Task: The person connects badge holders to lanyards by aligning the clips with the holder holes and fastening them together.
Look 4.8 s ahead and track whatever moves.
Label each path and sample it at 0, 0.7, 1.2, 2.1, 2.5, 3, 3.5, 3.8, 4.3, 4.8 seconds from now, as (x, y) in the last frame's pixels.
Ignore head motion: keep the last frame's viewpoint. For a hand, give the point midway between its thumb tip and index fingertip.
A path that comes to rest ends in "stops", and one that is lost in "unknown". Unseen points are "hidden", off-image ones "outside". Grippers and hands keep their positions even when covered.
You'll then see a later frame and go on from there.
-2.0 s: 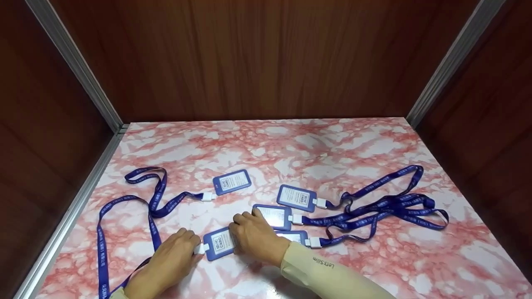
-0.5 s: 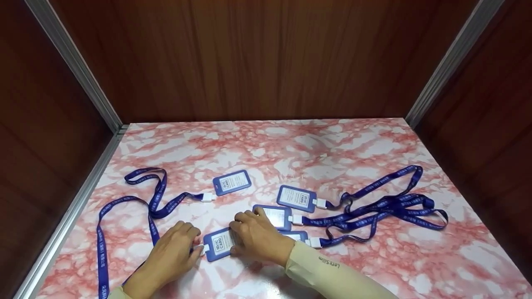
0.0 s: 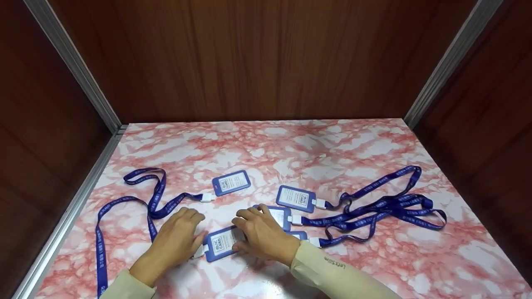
left hand: (210, 222) (210, 205) (209, 196) (212, 196) (213, 197) (212, 197) (211, 198) stops
right hand: (237, 231) (241, 232) (242, 233) (242, 233) (242, 233) (243, 234) (243, 231) (243, 227) (245, 212) (246, 198)

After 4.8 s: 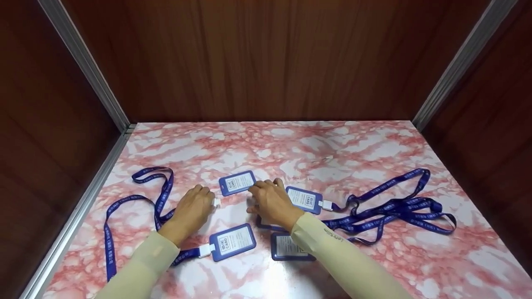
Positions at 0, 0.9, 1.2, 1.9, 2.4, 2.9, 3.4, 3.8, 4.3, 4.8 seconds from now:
right hand: (252, 198) (254, 183) (254, 180) (253, 176) (253, 183) (255, 188) stops

